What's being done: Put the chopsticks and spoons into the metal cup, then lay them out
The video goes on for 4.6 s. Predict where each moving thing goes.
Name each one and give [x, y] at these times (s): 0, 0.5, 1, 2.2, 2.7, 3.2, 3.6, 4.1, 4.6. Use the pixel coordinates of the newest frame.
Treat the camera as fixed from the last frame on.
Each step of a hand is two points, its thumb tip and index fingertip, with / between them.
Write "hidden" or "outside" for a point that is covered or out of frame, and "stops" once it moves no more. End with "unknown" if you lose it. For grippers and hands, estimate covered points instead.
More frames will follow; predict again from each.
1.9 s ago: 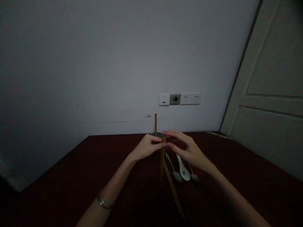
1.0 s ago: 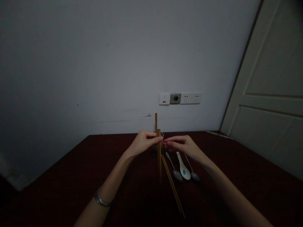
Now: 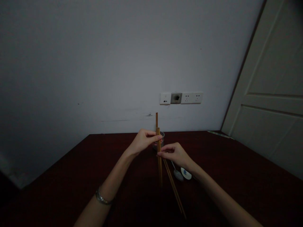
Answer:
pair of wooden chopsticks: [160, 156] [159, 155] [165, 115] [159, 125] stops
left hand: [162, 137]/[164, 141] [155, 132]/[157, 129] [137, 139]/[138, 139] [135, 143]/[137, 140] stops
right hand: [158, 154]/[157, 155] [158, 152]/[158, 153] [165, 112]/[165, 113] [159, 125]/[159, 126] [158, 127]/[159, 128] [158, 128]/[159, 128] [158, 129]/[158, 128] [162, 128]/[163, 128] [194, 142]/[193, 143]

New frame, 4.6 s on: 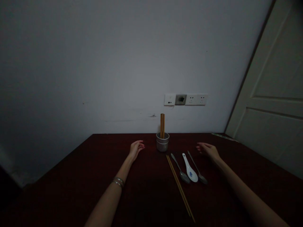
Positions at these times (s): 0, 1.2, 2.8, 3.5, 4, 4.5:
pair of wooden chopsticks: [179, 187] [179, 187] [179, 185] [182, 174] [180, 167] [174, 156]
left hand: [141, 145]/[142, 142] [142, 146]/[144, 145] [142, 146]/[145, 146] [145, 141]/[147, 142] [171, 135]/[170, 140] [172, 133]/[173, 135]
right hand: [199, 144]/[198, 144] [194, 144]/[194, 145] [168, 166]/[170, 160] [172, 152]/[174, 151] [169, 143]/[170, 143] [178, 137]/[174, 134]

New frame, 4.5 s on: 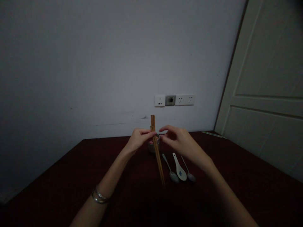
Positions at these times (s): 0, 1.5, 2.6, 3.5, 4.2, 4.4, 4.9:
pair of wooden chopsticks: [158, 156] [153, 162] [150, 161] [150, 159] [149, 161] [148, 161] [153, 140]
left hand: [157, 134]/[159, 136] [156, 143]/[158, 146] [151, 137]/[154, 140] [149, 133]/[151, 137] [149, 134]/[150, 137] [149, 134]/[150, 138] [136, 129]/[139, 131]
right hand: [161, 138]/[158, 135] [160, 142]/[151, 134] [152, 147]/[151, 147] [148, 151]/[148, 151] [146, 150]/[147, 151] [146, 150]/[147, 151] [153, 132]/[154, 133]

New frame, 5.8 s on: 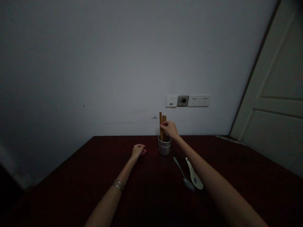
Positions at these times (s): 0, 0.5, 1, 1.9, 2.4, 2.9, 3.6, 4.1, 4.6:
left hand: [144, 147]/[145, 147] [144, 147]/[146, 148] [144, 147]/[146, 148] [144, 147]/[146, 148] [144, 147]/[146, 148] [144, 147]/[146, 148] [143, 139]/[143, 139] [181, 166]/[183, 161] [181, 170]/[186, 171]
right hand: [161, 125]/[161, 125] [161, 128]/[162, 129] [161, 129]/[162, 129] [160, 130]/[161, 131] [161, 130]/[162, 132] [179, 134]/[179, 137] [195, 140]/[195, 143] [198, 138]/[197, 140] [196, 139]/[195, 143]

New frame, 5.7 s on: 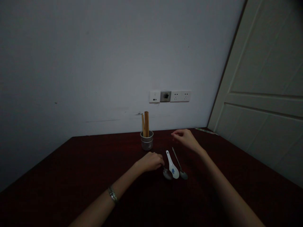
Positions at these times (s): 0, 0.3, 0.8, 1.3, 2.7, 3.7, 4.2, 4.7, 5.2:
metal spoon: [164, 168] [163, 159] [152, 138] [150, 132] [153, 134] [157, 137] [159, 130] [153, 120] [152, 128]
left hand: [160, 164]/[164, 167] [160, 158]/[164, 159] [153, 142]/[154, 141] [153, 135]/[151, 135] [153, 135]/[154, 136] [157, 140]/[158, 142] [132, 126]/[135, 128] [117, 138]/[118, 138] [119, 138]/[120, 138]
right hand: [173, 134]/[172, 137] [174, 133]/[173, 137] [169, 135]/[168, 138] [157, 139]/[156, 141] [153, 143]/[153, 144] [157, 137]/[156, 138] [159, 130]/[159, 130] [152, 118]/[153, 120] [151, 128]/[151, 129]

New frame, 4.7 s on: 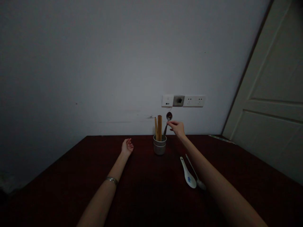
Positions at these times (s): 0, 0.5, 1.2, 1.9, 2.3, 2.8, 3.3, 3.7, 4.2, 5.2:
metal spoon: [167, 124] [165, 132] [163, 135] [163, 135] [165, 135] [164, 137] [166, 138] [166, 138] [166, 138] hidden
left hand: [130, 140]/[131, 139] [132, 140]/[132, 140] [132, 140]/[133, 140] [133, 141]/[133, 141] [133, 140]/[133, 141] [133, 141]/[134, 141] [133, 140]/[134, 140] [133, 138]/[134, 139] [154, 132]/[153, 138] [185, 171]/[187, 170]
right hand: [167, 122]/[167, 124] [164, 132]/[164, 132] [163, 135]/[164, 135] [163, 136]/[164, 135] [163, 135]/[164, 135] [164, 139]/[166, 134] [169, 143]/[169, 138] [179, 145]/[178, 142] [189, 141]/[186, 140] [189, 140]/[187, 138]

